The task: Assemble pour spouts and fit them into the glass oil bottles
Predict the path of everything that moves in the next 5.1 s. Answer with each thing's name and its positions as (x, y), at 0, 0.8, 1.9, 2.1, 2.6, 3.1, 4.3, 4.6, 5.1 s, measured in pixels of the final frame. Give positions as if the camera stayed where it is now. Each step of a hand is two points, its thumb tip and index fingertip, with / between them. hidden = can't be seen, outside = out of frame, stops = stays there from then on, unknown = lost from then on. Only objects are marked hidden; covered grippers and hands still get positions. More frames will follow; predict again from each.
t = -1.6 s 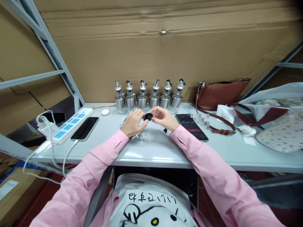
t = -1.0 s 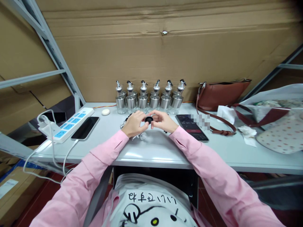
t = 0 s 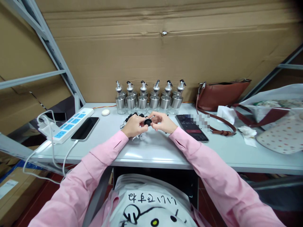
silver pour spout with black stopper: (148, 122) (148, 122) (148, 117) (148, 117) (148, 115) (150, 117) stops
black spout lever: hidden hidden hidden hidden (160, 118) (160, 118) (151, 111) stops
left hand: (146, 126)/(142, 127) (146, 126)/(142, 126) (150, 123)/(151, 117) (149, 122)/(152, 118) (150, 121)/(152, 117) (153, 125)/(153, 118) (150, 124)/(149, 115) (150, 124)/(149, 113) (149, 124)/(149, 111)
right hand: (151, 126)/(148, 121) (151, 126)/(151, 121) (154, 119)/(153, 117) (154, 119)/(152, 117) (158, 114)/(155, 114) (163, 119)/(161, 119) (154, 116)/(158, 115) stops

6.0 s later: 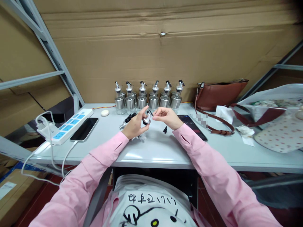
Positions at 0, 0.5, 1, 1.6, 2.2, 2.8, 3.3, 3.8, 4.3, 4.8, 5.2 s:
silver pour spout with black stopper: (147, 119) (147, 120) (147, 122) (147, 123) (147, 123) (147, 122) (155, 115) (157, 112) (158, 111) (160, 110) (162, 110)
black spout lever: (151, 113) (151, 115) (151, 117) (151, 118) (151, 119) (151, 116) (157, 110) (160, 108) (161, 106) hidden hidden
glass oil bottle with steel sleeve: hidden hidden hidden hidden hidden hidden hidden hidden (108, 91) (150, 107) (155, 128)
left hand: (148, 124)/(149, 107) (145, 125)/(151, 111) (145, 127)/(149, 113) (145, 128)/(149, 115) (145, 128)/(149, 115) (145, 126)/(150, 112) (139, 111)/(135, 95) (112, 82)/(121, 90) (108, 82)/(110, 77) (149, 93)/(145, 74) (160, 117)/(159, 107)
right hand: (152, 119)/(157, 117) (154, 118)/(152, 116) (153, 121)/(148, 118) (153, 123)/(148, 120) (152, 124)/(149, 121) (150, 124)/(147, 120) (158, 108)/(155, 111) (160, 105)/(158, 108) (162, 104)/(159, 108) (161, 103)/(159, 108) (164, 101)/(160, 105)

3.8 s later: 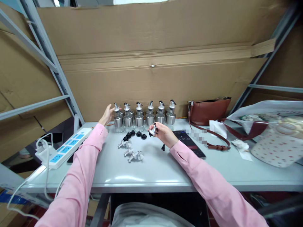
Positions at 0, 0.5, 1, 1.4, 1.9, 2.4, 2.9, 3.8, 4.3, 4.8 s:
silver pour spout with black stopper: (153, 131) (154, 130) (156, 129) (158, 128) (160, 128) (161, 126) (155, 130) (155, 132) (155, 135) (154, 135)
black spout lever: (156, 126) (156, 125) hidden hidden hidden (163, 119) (155, 122) (156, 124) (155, 127) (154, 127)
glass oil bottle with steel sleeve: hidden (108, 111) (145, 128) (152, 147) (153, 149) (152, 151) (152, 151) (152, 153) stops
left hand: (111, 103)/(119, 110) (108, 104)/(110, 100) (143, 115)/(139, 100) (155, 136)/(154, 126) (156, 141)/(156, 132) (157, 144)/(152, 132) (157, 144)/(150, 135) stops
right hand: (155, 124)/(154, 127) (157, 123)/(155, 126) (156, 122)/(155, 126) (158, 120)/(156, 124) (160, 120)/(160, 121) (164, 116)/(163, 114) (157, 124)/(155, 118) (159, 128)/(155, 122) (158, 131)/(153, 126) (158, 130)/(153, 124)

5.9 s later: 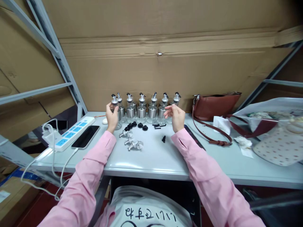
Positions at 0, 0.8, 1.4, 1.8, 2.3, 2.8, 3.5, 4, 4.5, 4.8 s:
silver pour spout with black stopper: (114, 100) (120, 98) stops
glass oil bottle with steel sleeve: (116, 114) (122, 111) stops
silver pour spout: (124, 134) (124, 134) (124, 134) (124, 133) (131, 126) (144, 124) (146, 127) (147, 124) (150, 126) (151, 128)
left hand: (118, 106)/(114, 103) (124, 117)/(116, 106) (123, 118)/(117, 114) (126, 132)/(122, 131) (129, 128)/(131, 127) (142, 126)/(141, 127) (144, 128)/(144, 128) (145, 127)/(145, 128) (151, 136)/(148, 129) (152, 138)/(148, 133)
right hand: (173, 103)/(166, 109) (171, 105)/(166, 109) (170, 105)/(165, 110) (169, 106)/(165, 111) (167, 107)/(163, 113) (150, 130)/(149, 128) (145, 133)/(142, 131) (151, 127)/(147, 122) (152, 124)/(151, 123) (154, 126)/(152, 125)

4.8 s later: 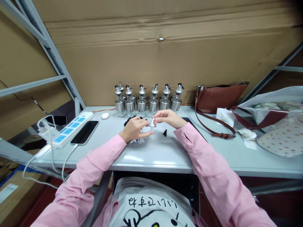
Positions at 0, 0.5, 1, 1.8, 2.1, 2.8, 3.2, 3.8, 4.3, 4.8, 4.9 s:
silver pour spout: (152, 123) (152, 123) (152, 124) (154, 125) (154, 125) (153, 124) (153, 122) (159, 118) (160, 116) (155, 118) (155, 119)
small black spout cap: (166, 131) (166, 131) (159, 119) (158, 119) (158, 119) (157, 118) (157, 117) hidden hidden (158, 113) (158, 113)
black round stopper: hidden hidden hidden hidden hidden hidden hidden hidden (126, 122) (142, 118) (143, 118)
left hand: (153, 132)/(148, 127) (153, 133)/(149, 126) (155, 134)/(148, 130) (155, 136)/(150, 130) (155, 136)/(151, 129) (154, 134)/(151, 127) (154, 133)/(151, 127) (131, 113)/(134, 113) (126, 117)/(124, 118) (140, 113)/(139, 117) (141, 114)/(140, 118)
right hand: (155, 120)/(153, 119) (168, 133)/(164, 130) (160, 121)/(159, 118) (157, 116)/(158, 118) (160, 117)/(157, 117) (156, 117)/(153, 119) (156, 123)/(151, 120) (159, 116)/(157, 116) (160, 113)/(158, 114) (155, 116)/(153, 117) (156, 117)/(153, 117)

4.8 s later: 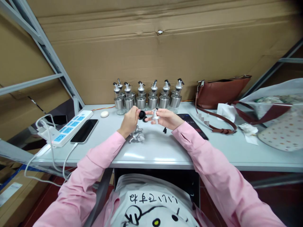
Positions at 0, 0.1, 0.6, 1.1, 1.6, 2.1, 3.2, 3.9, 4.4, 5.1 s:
silver pour spout: (155, 115) (155, 115) (162, 112) (163, 108) (156, 110) (154, 110) (152, 111) (152, 110) (149, 115) (149, 114)
black round stopper: (142, 115) (143, 115) (149, 115) (152, 117) (152, 116) (151, 115) (150, 116) (150, 115) (147, 119) (148, 117)
left hand: (139, 110)/(139, 114) (140, 111)/(140, 115) (144, 118)/(147, 114) (149, 122)/(150, 118) (149, 122)/(149, 117) (148, 121)/(147, 116) (149, 121)/(151, 112) (149, 120)/(153, 109) (148, 121)/(153, 112) (147, 120)/(143, 122)
right hand: (155, 113)/(153, 114) (155, 114)/(153, 114) (160, 109)/(158, 111) (163, 106)/(161, 106) (158, 108)/(154, 106) (156, 110)/(153, 107) (153, 112)/(151, 110) (153, 111)/(152, 108) (149, 118)/(150, 116) (149, 120)/(150, 115)

